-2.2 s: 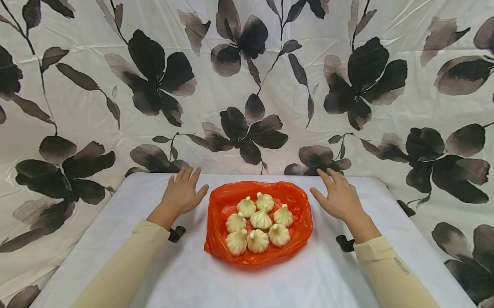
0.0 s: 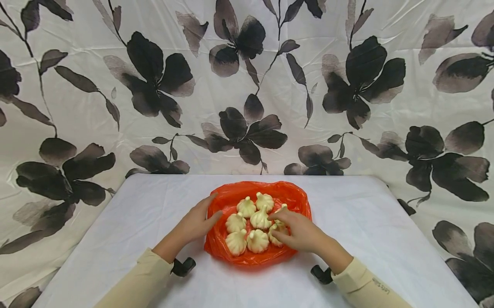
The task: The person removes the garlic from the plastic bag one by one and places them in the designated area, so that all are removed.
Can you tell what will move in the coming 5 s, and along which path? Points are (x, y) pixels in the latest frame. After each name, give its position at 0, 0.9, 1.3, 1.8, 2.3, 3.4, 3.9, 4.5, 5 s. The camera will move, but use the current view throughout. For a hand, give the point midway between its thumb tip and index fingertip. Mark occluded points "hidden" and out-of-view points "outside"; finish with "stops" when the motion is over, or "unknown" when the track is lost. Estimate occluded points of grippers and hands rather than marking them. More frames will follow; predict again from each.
white garlic bulb: (277, 234) (277, 236) (278, 232) (287, 221) (298, 208) (350, 193) (367, 199) (381, 202) (389, 205)
right hand: (263, 226) (264, 229) (267, 223) (275, 210) (290, 197) (346, 180) (363, 186) (378, 188) (387, 192)

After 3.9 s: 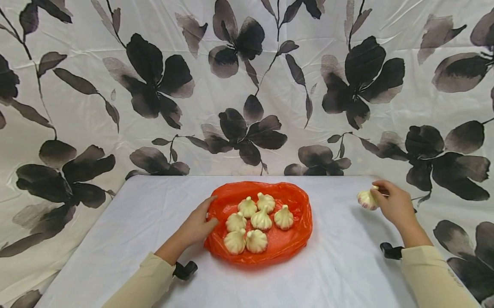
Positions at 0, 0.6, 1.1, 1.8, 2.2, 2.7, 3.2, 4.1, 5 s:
white garlic bulb: (367, 199) (381, 202) (390, 205) stops
right hand: (363, 186) (378, 188) (388, 192) (389, 196) (389, 195) (386, 192) (362, 179) (318, 184) (287, 200)

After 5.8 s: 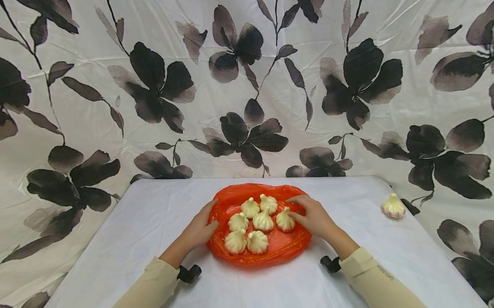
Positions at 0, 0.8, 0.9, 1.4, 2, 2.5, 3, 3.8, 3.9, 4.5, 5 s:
white garlic bulb: (286, 221) (285, 223) (286, 223) (289, 215) (305, 201) (331, 191) (350, 192) (366, 198) (368, 199) (373, 206) (373, 208)
right hand: (279, 207) (278, 213) (278, 213) (281, 205) (301, 190) (328, 179) (349, 180) (364, 186) (365, 188) (370, 193) (369, 196)

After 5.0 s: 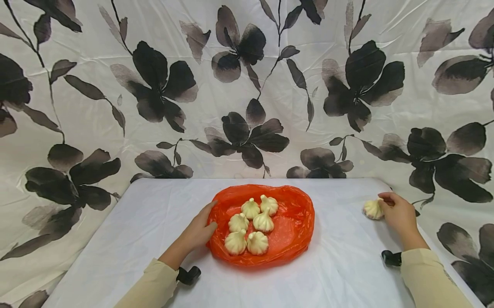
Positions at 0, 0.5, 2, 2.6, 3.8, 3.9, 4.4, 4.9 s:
right hand: (370, 197) (368, 195) (310, 194) (297, 202) (270, 215) (269, 216) (261, 222) (254, 228)

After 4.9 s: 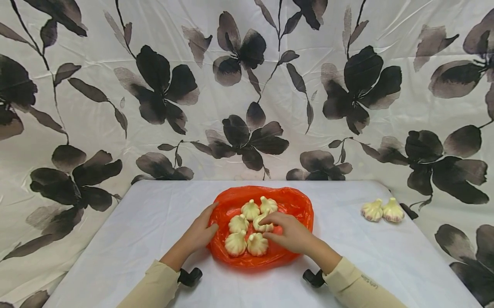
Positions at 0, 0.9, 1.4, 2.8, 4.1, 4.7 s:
white garlic bulb: (257, 245) (256, 245) (257, 246) (276, 223) (316, 197) (331, 192)
right hand: (254, 229) (244, 240) (246, 242) (266, 215) (310, 188) (326, 182)

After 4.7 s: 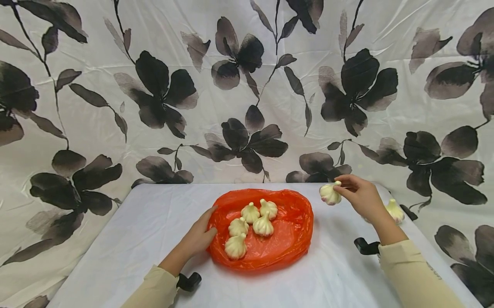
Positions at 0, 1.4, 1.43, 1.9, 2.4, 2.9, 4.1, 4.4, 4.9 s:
white garlic bulb: (330, 193) (350, 202) (350, 202) (350, 204) (352, 206) (352, 206) (347, 208) stops
right hand: (325, 183) (343, 193) (343, 193) (344, 195) (346, 196) (346, 195) (330, 188) (321, 188) (307, 190)

